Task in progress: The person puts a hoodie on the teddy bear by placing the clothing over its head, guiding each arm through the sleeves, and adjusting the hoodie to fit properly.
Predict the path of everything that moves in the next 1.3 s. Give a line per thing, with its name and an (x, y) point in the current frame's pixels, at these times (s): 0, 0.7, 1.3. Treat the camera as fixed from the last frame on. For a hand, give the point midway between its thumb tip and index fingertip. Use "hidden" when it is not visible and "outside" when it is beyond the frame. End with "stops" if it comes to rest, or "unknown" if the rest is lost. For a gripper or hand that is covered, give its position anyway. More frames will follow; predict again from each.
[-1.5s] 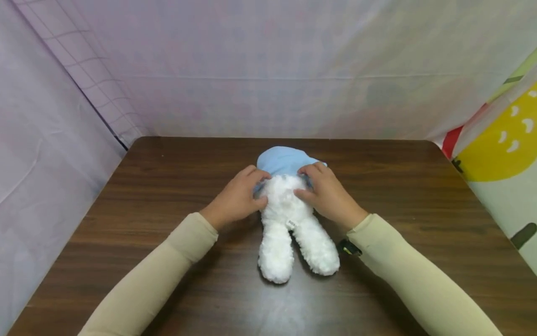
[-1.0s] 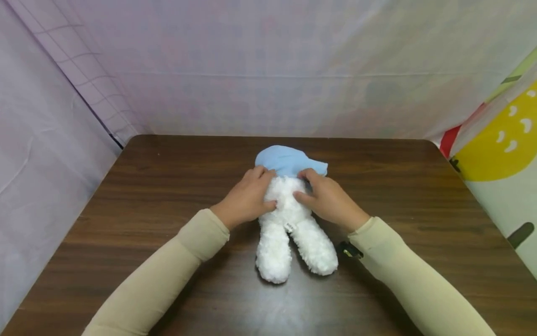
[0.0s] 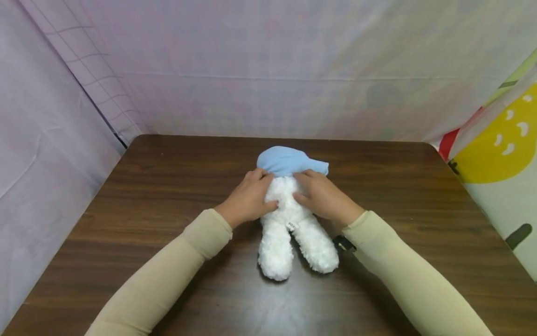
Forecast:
left hand: (284, 188) (285, 190) (280, 198)

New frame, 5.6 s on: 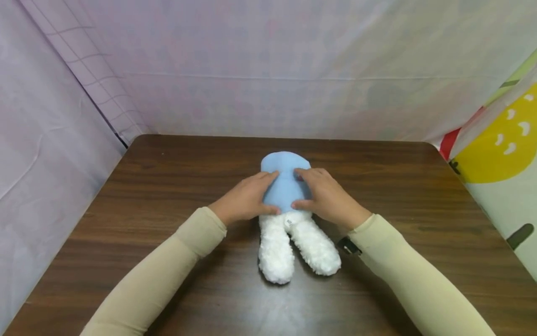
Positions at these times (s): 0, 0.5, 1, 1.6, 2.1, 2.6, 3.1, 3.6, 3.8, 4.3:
white teddy bear: (288, 218) (288, 218) (289, 217) (288, 217) (288, 214) (289, 214) (289, 214) (290, 194) (291, 198) (291, 209)
light blue toy hoodie: (285, 182) (286, 182) (286, 182) (287, 180) (287, 180) (286, 183) (284, 182) (286, 165) (289, 169) (292, 177)
left hand: (287, 189) (288, 195) (287, 199) (285, 203) (281, 205) (281, 206) (278, 205) (282, 191) (287, 192) (283, 205)
right hand: (300, 186) (300, 193) (303, 197) (306, 200) (306, 200) (305, 202) (303, 193) (303, 187) (305, 189) (310, 207)

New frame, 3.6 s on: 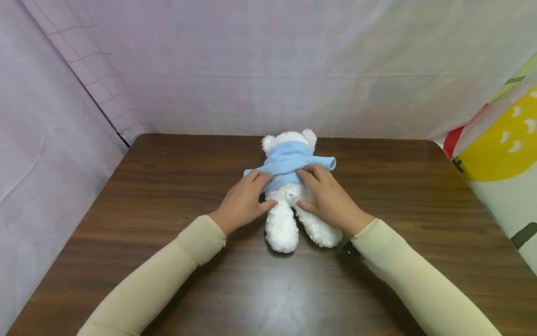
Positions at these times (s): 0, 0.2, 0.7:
white teddy bear: (290, 193) (292, 197) (292, 208)
light blue toy hoodie: (287, 164) (290, 168) (293, 176)
left hand: (283, 190) (288, 191) (284, 204)
right hand: (304, 186) (306, 189) (311, 206)

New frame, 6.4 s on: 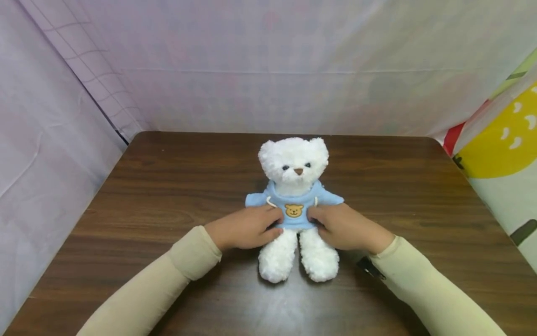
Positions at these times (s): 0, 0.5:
light blue toy hoodie: (294, 207) (298, 195)
left hand: (288, 227) (289, 208)

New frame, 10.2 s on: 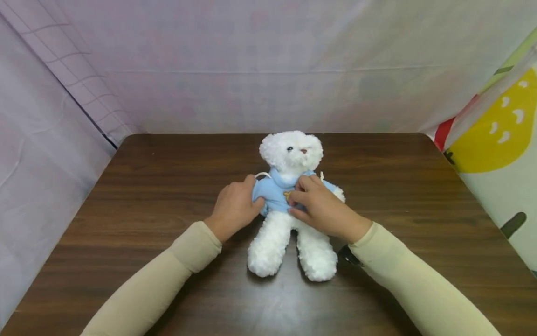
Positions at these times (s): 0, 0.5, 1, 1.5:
left hand: (265, 195) (260, 195) (266, 206) (259, 201)

